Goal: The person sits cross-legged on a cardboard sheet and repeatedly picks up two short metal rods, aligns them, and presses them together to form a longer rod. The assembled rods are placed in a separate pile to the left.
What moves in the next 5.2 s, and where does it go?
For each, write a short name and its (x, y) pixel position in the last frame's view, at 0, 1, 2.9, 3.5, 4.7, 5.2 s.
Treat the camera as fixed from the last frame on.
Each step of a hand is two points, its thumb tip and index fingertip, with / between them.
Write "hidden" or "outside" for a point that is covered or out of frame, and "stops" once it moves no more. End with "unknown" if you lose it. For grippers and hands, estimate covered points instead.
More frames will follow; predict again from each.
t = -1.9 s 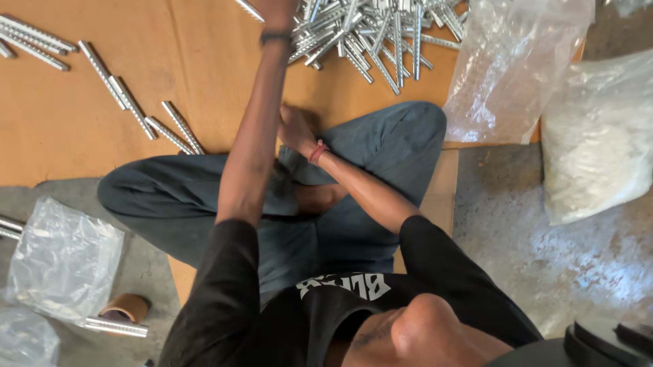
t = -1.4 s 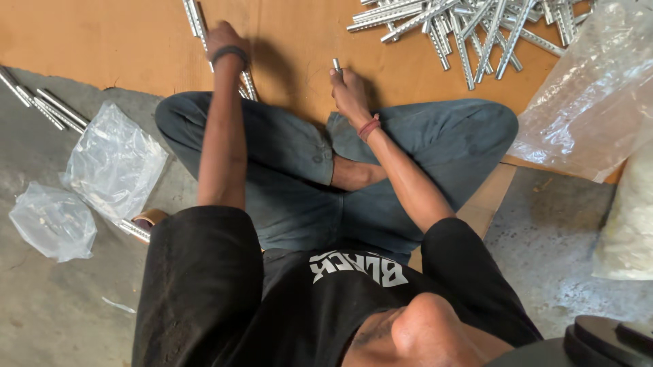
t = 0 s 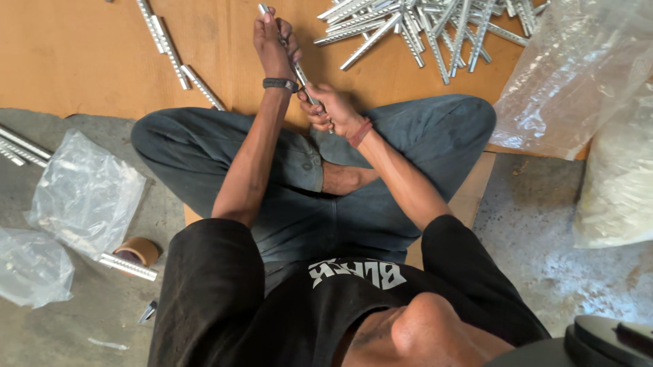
thin metal pin tool: (314, 102) (305, 82) (307, 98) (302, 82) (323, 96) (303, 76)
perforated metal tube: (170, 53) (170, 53) (170, 53) (222, 49) (291, 33) outside
right hand: (311, 85)/(308, 101) (300, 84)/(308, 94) (299, 80)/(300, 97) (297, 81)/(304, 96) (316, 67)/(314, 84) (303, 82)/(310, 85)

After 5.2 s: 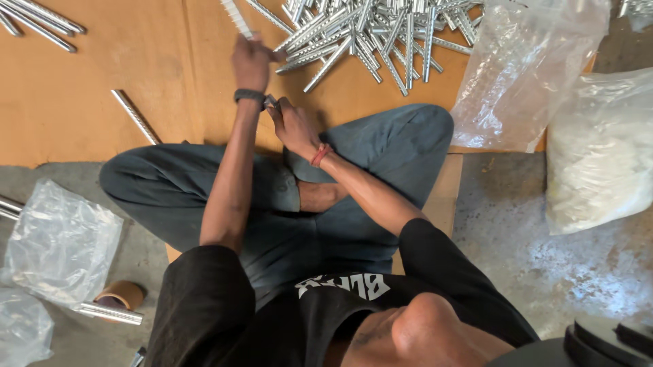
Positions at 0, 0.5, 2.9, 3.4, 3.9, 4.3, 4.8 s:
bunch of metal tubes: (37, 22) hidden hidden hidden (126, 41) (157, 95) (157, 103)
left hand: (259, 35)/(264, 39) (219, 28)/(190, 13) unknown

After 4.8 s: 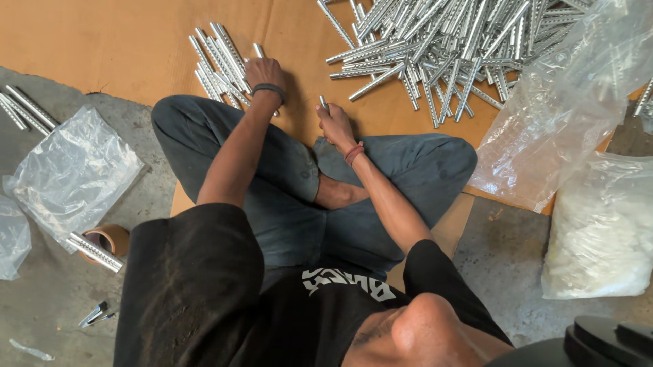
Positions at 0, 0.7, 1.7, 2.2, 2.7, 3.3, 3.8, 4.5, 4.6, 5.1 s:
thin metal pin tool: (324, 105) (329, 106) (319, 105) (321, 105) (328, 122) (319, 105) (320, 106) (321, 109) (323, 112) (317, 126)
perforated metal tube: (264, 63) (313, 64) hidden hidden hidden hidden hidden hidden hidden hidden
perforated metal tube: hidden (271, 87) (271, 87) (294, 67) (310, 65) (334, 32) hidden hidden hidden hidden
perforated metal tube: hidden hidden hidden hidden hidden hidden hidden (299, 69) (301, 70) (293, 41)
left hand: (271, 71)/(265, 72) (310, 60)/(311, 64) unknown

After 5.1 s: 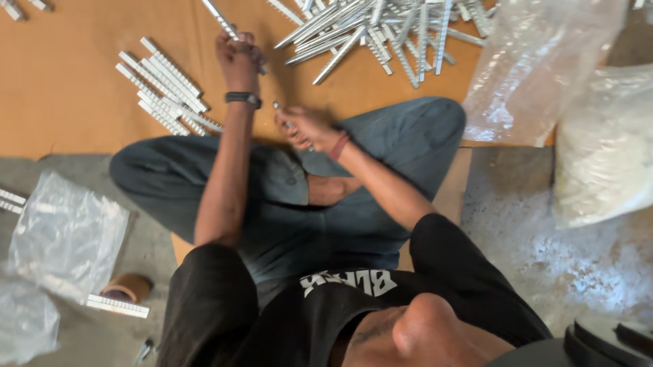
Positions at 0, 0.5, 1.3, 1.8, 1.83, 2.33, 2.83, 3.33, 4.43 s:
thin metal pin tool: (290, 124) (293, 107) (283, 100) (291, 106) (291, 105) (283, 97) (284, 98) (284, 97) (298, 121)
perforated metal tube: hidden hidden (234, 67) (253, 71) (254, 69) (256, 39) hidden hidden hidden
perforated metal tube: hidden hidden hidden hidden hidden hidden hidden (210, 86) (261, 66)
right hand: (282, 106)/(286, 120) (282, 97)/(292, 110) (277, 101)/(286, 113) (281, 104)/(286, 114) (282, 104)/(288, 115) (279, 105)/(291, 109) (278, 101)/(289, 109) (276, 101)/(289, 107) (286, 97)/(290, 113)

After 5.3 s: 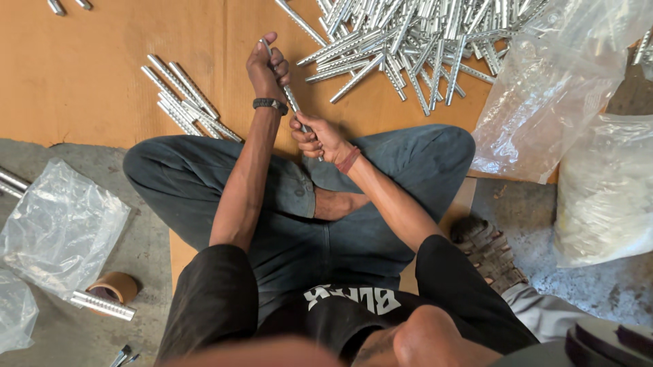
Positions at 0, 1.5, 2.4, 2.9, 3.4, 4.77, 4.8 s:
perforated metal tube: (281, 77) (283, 75) (284, 75) (284, 76) (286, 75) (263, 54) (270, 54)
left hand: (258, 42)/(272, 37) (264, 40)/(277, 37) (264, 41)/(277, 39) (264, 41)/(277, 39) (266, 42)/(279, 39) (241, 22)/(261, 29) (250, 17)/(268, 25)

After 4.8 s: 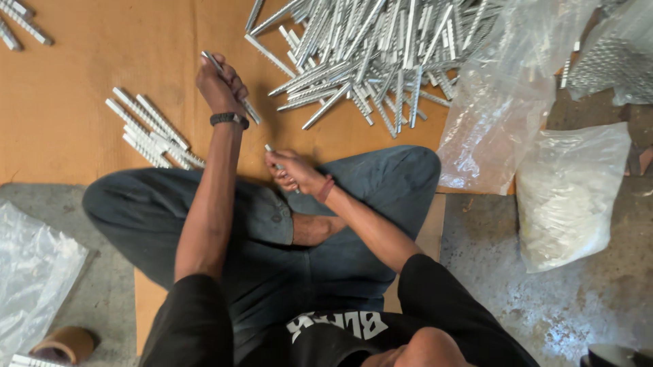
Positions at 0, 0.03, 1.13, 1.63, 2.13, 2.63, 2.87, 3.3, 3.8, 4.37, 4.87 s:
thin metal pin tool: (280, 167) (279, 165) (270, 142) (289, 161) (286, 152) (283, 152) (282, 151) (271, 139) (279, 148) stops
perforated metal tube: hidden hidden (224, 93) (259, 107) hidden hidden hidden hidden hidden hidden hidden
perforated metal tube: hidden hidden hidden hidden hidden hidden (153, 134) (227, 99) (243, 111) hidden hidden
left hand: (209, 59)/(228, 65) (217, 54)/(236, 61) (207, 75)/(210, 81) (243, 84)/(250, 84) outside (152, 103)/(127, 107) (146, 107)/(127, 117) (197, 77)/(209, 80) (213, 83)/(227, 84) (304, 2)/(307, 13) (167, 124)/(147, 125)
right hand: (270, 151)/(274, 165) (270, 149)/(276, 164) (264, 144)/(273, 155) (278, 141)/(280, 153) (277, 132)/(279, 145) (273, 132)/(274, 145) (273, 131)/(274, 144) (263, 142)/(273, 151) (267, 145)/(276, 155) (275, 145)/(275, 146) (267, 141)/(278, 151)

